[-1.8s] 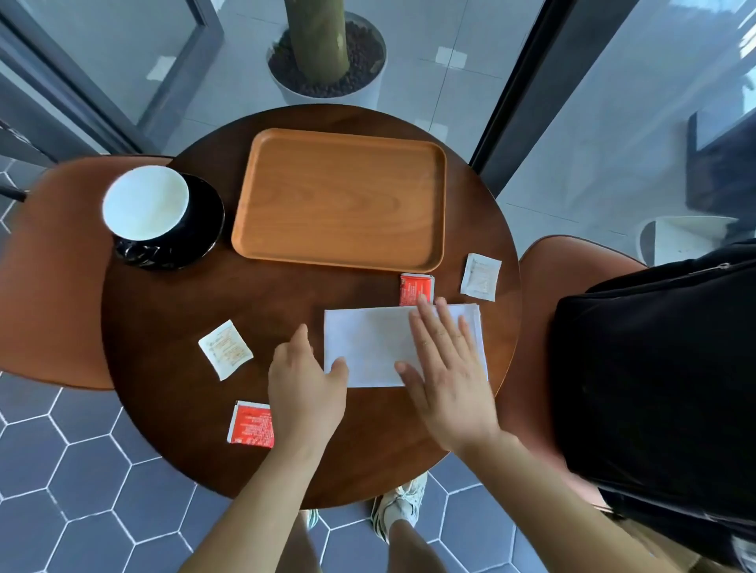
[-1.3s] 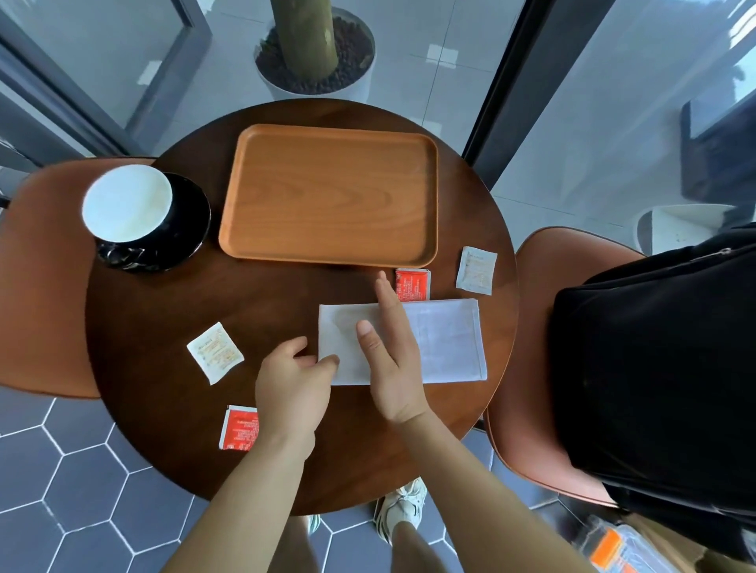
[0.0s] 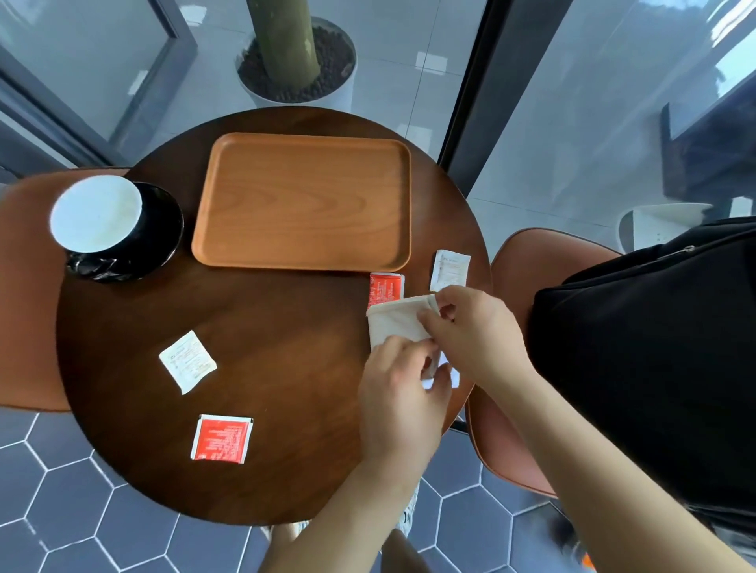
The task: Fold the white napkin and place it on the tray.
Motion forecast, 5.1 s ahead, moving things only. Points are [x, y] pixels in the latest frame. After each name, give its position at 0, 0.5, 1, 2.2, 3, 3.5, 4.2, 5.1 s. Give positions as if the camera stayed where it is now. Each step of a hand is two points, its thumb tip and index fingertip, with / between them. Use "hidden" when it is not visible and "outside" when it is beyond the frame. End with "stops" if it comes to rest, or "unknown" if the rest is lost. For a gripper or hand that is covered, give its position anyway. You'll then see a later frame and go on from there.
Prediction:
white cloth napkin: [404, 327] [420, 337] [429, 346] [414, 349] [421, 353] [398, 320] [331, 296] [275, 208]
left hand: [437, 366]/[439, 352] [436, 373]/[427, 341] [444, 370]/[417, 316] [400, 371]/[372, 338] [393, 357]/[391, 346] [374, 321]/[341, 295] [321, 334]/[295, 287] [255, 236]/[242, 198]
right hand: [427, 308]/[429, 311] [449, 318]/[454, 313] [443, 342]/[442, 306] [444, 341]/[442, 306] [448, 334]/[442, 294] [437, 318]/[430, 307] [366, 309]/[365, 293] [304, 228]/[316, 224]

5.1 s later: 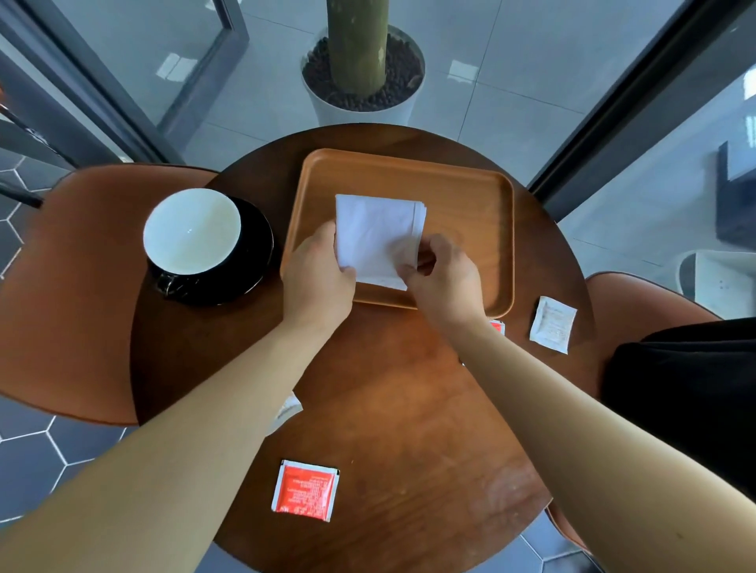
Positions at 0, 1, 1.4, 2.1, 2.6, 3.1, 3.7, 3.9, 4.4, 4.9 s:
white cloth napkin: [378, 240] [372, 235] [370, 233] [362, 224] [353, 202] [343, 186] [342, 183] [342, 182] [341, 185] [346, 190]
left hand: [349, 266]/[339, 224] [284, 317]/[283, 301] [280, 329]/[280, 308] [285, 341]/[287, 311] [287, 346]/[295, 314] [287, 349]/[295, 317] [288, 349]/[296, 316] [289, 347]/[295, 315] [287, 346]/[296, 315] [285, 339]/[295, 314]
right hand: [405, 263]/[416, 259] [374, 278]/[374, 263] [383, 271]/[369, 269] [380, 263]/[363, 260] [362, 239]/[349, 231] [353, 221]/[340, 215] [350, 218]/[338, 210] [348, 217]/[336, 210] [342, 218]/[332, 203] [358, 242]/[354, 210]

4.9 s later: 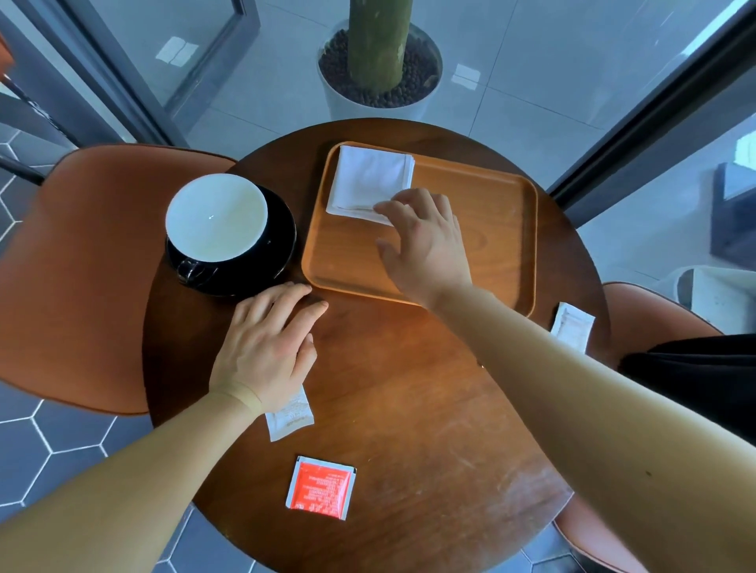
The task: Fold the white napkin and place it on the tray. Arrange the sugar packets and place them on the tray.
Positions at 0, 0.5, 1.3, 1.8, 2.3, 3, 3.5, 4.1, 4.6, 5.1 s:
brown and white sugar packet: [289, 416] [289, 416] [386, 369] [373, 364] [382, 367] [377, 368] [313, 361] [308, 357] [299, 361] hidden
brown and white sugar packet: [572, 327] [572, 327] [463, 384] [446, 393] [446, 393] [430, 379] [432, 363] [338, 370] [313, 366] [297, 367]
red sugar packet: [320, 488] [320, 488] [407, 453] [412, 436] stops
red sugar packet: [512, 334] [512, 334] [418, 408] [390, 409] stops
left hand: [304, 334]/[314, 308] [311, 325]/[315, 312] [419, 449]/[387, 375] [404, 436]/[372, 384] [397, 401]/[376, 356] [374, 424]/[369, 387] [298, 348]/[287, 321] [299, 381]/[289, 358] [304, 386]/[291, 359] [289, 382]/[277, 362]
right hand: [384, 239]/[381, 206] [514, 362]/[515, 329] [449, 415]/[447, 370] [456, 422]/[462, 378] [442, 401]/[445, 360] [439, 387]/[431, 375] [463, 342]/[452, 341] [368, 332]/[359, 327] [334, 352]/[334, 325] [314, 352]/[327, 333]

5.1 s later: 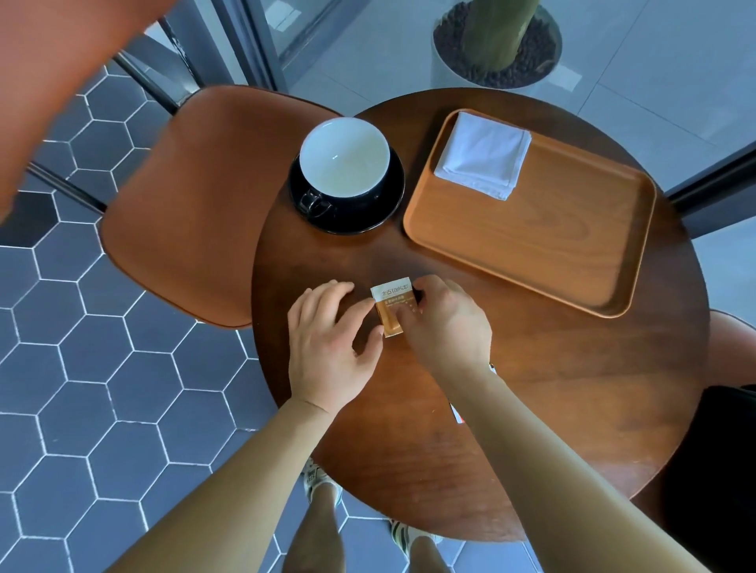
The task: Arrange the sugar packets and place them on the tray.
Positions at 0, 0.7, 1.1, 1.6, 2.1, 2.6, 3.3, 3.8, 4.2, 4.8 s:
brown and white sugar packet: [395, 306] [398, 307] [422, 302] [477, 237] [460, 225] [441, 220] [434, 217] stops
red sugar packet: [457, 413] [457, 413] [457, 413] [457, 413] [457, 413] [457, 413] [457, 413] [457, 413] [479, 392] [503, 375]
red sugar packet: [455, 373] [455, 373] [455, 373] [455, 373] [455, 373] [455, 373] [455, 373] [455, 373] [447, 373] [418, 332]
left hand: [373, 323]/[364, 303] [368, 324]/[363, 303] [386, 300]/[365, 276] [391, 295]/[373, 258] [387, 297]/[373, 259] [387, 298]/[372, 260] [387, 298]/[372, 260] [447, 332]/[429, 291] [458, 387]/[453, 343] [395, 350]/[395, 318]
right hand: [402, 301]/[415, 287] [418, 292]/[419, 297] [439, 288]/[438, 294] [493, 227]/[492, 230] [476, 216]/[473, 219] [457, 211]/[457, 219] [470, 220]/[467, 220] [487, 375]/[493, 350] [473, 409]/[486, 363] [506, 391]/[511, 372]

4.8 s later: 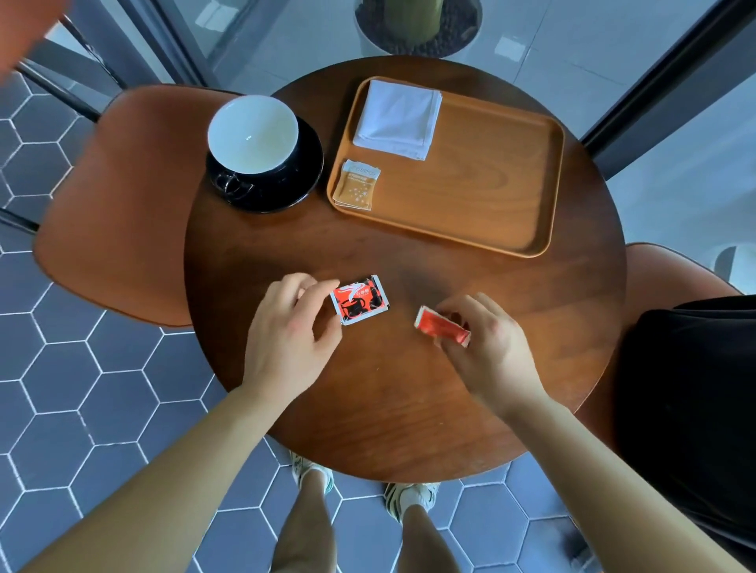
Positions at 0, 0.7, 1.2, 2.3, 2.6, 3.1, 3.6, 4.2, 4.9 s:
red sugar packet: [442, 326] [440, 330] [383, 328] [386, 320] [389, 306] [394, 277] [400, 181] [393, 195] [389, 192]
red sugar packet: [359, 299] [373, 312] [364, 319] [376, 326] [385, 310] [394, 277] hidden hidden hidden
left hand: [334, 317]/[328, 286] [380, 330]/[355, 304] [358, 342]/[359, 310] [366, 317]/[364, 302] [366, 308]/[370, 297] [376, 276]/[376, 268] [340, 253]/[330, 229] [349, 237]/[341, 209] [354, 225]/[335, 173]
right hand: [441, 338]/[442, 319] [440, 344]/[446, 307] [398, 310]/[382, 294] [386, 319]/[384, 286] [388, 308]/[402, 274] [411, 272]/[400, 282] [418, 174]/[413, 191] [411, 185]/[416, 190] [395, 186]/[413, 186]

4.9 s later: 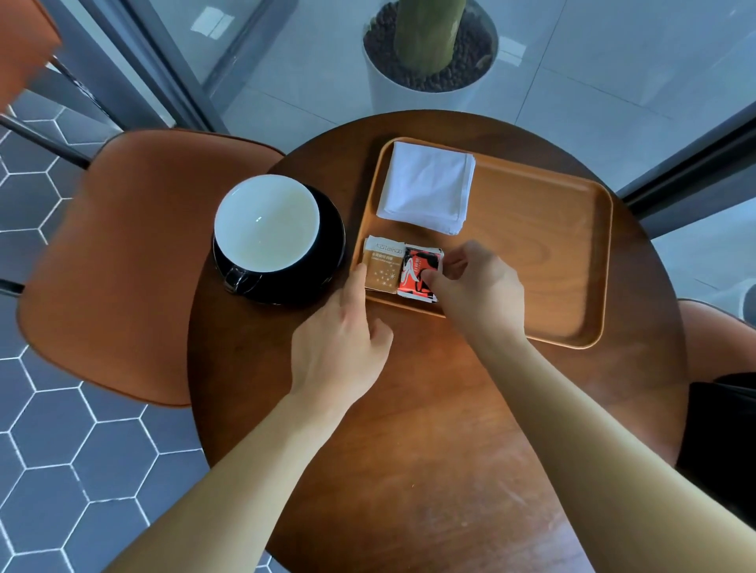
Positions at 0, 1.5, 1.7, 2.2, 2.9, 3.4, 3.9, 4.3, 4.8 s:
red sugar packet: [419, 273] [419, 269] [417, 275] [418, 275] [415, 276] [404, 285] [404, 285] [404, 285] [413, 280]
left hand: [381, 313]/[359, 255] [391, 330]/[386, 285] [390, 325]/[383, 281] [386, 317]/[378, 269] [384, 319]/[370, 271] [382, 318]/[369, 271] [381, 311]/[358, 274] [380, 310]/[360, 273] [383, 315]/[373, 277]
right hand: [427, 266]/[445, 263] [401, 275]/[418, 239] [399, 283]/[419, 246] [396, 283]/[426, 250] [399, 284]/[412, 246] [403, 248]/[395, 228] [389, 261]/[386, 233] [401, 255]/[403, 226] [427, 294]/[413, 272]

